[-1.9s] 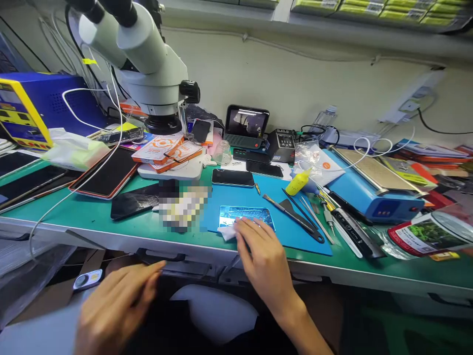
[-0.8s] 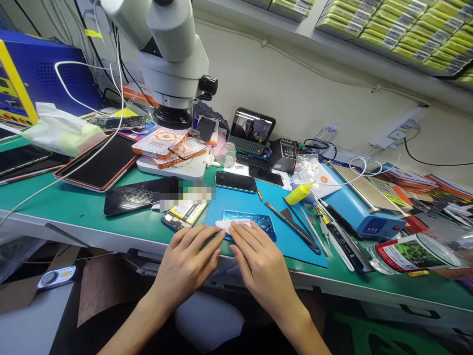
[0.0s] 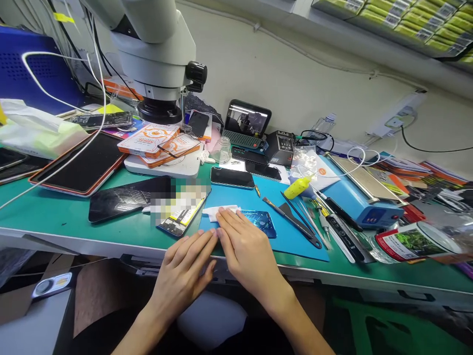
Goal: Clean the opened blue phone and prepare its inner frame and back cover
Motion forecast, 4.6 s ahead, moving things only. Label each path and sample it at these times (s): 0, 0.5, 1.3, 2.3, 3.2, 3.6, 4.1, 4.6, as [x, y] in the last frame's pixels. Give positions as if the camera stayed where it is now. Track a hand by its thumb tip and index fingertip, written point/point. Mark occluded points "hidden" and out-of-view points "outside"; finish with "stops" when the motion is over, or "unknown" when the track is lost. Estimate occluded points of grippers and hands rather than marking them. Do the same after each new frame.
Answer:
white cleaning cloth: [220, 213] [225, 222] [250, 227] [262, 221] [264, 221] [263, 219] stops
cracked black phone screen: [130, 198] [130, 198] [130, 198] [147, 189] [141, 195] [124, 201] stops
left hand: [212, 256]/[218, 236] [206, 260]/[212, 247] [218, 251]/[230, 233] [149, 201]/[145, 178] [131, 210]/[129, 181] [123, 217]/[106, 193] [127, 197]/[117, 185] [128, 201]/[115, 185]
right hand: [224, 235]/[216, 218] [226, 244]/[217, 225] [249, 241]/[241, 224] [264, 239]/[261, 220] stops

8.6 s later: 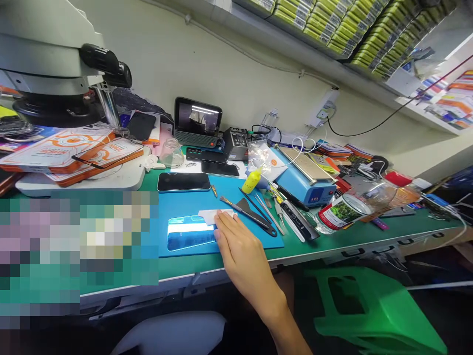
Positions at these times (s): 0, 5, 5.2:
white cleaning cloth: [214, 216] [220, 229] [231, 223]
right hand: [218, 234]/[212, 216] [225, 245]/[214, 235] [232, 229]/[230, 223]

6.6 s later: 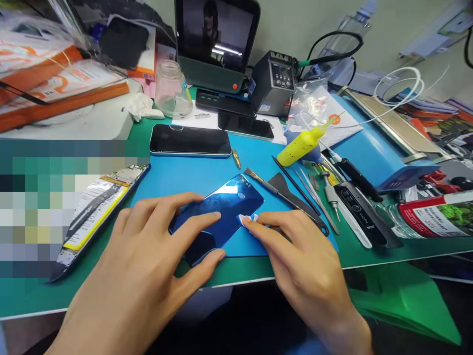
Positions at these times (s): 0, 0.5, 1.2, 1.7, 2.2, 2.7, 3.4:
white cleaning cloth: [247, 219] [243, 222] [247, 214] [224, 219] [191, 250] [176, 250] [212, 208]
left hand: [210, 246]/[217, 215] [206, 249]/[212, 216] [214, 265]/[211, 213] [216, 261]/[210, 206] [190, 258]/[182, 197] [184, 252]/[183, 196] [200, 247]/[183, 189]
right hand: [266, 229]/[246, 216] [264, 227]/[244, 217] [258, 229]/[242, 217] [234, 244]/[216, 232] [208, 260]/[191, 245] [198, 271]/[186, 256] [239, 204]/[219, 197]

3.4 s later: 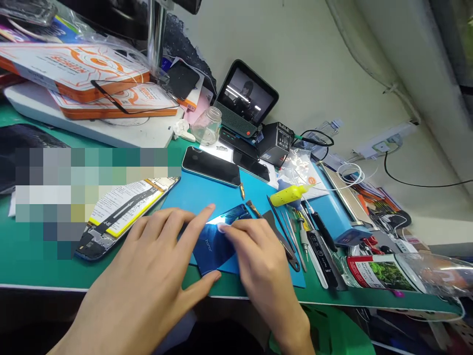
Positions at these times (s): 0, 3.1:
blue phone back cover: [220, 240] [227, 252]
white cleaning cloth: [222, 227] [247, 235]
left hand: [209, 258]/[213, 208] [228, 266]/[242, 251]
right hand: [244, 229]/[229, 219] [261, 261]/[249, 246]

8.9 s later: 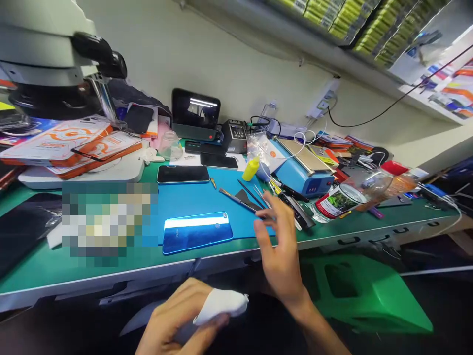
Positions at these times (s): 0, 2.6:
white cleaning cloth: [221, 305] [224, 218]
right hand: [259, 217]/[265, 190] [234, 230]/[222, 216]

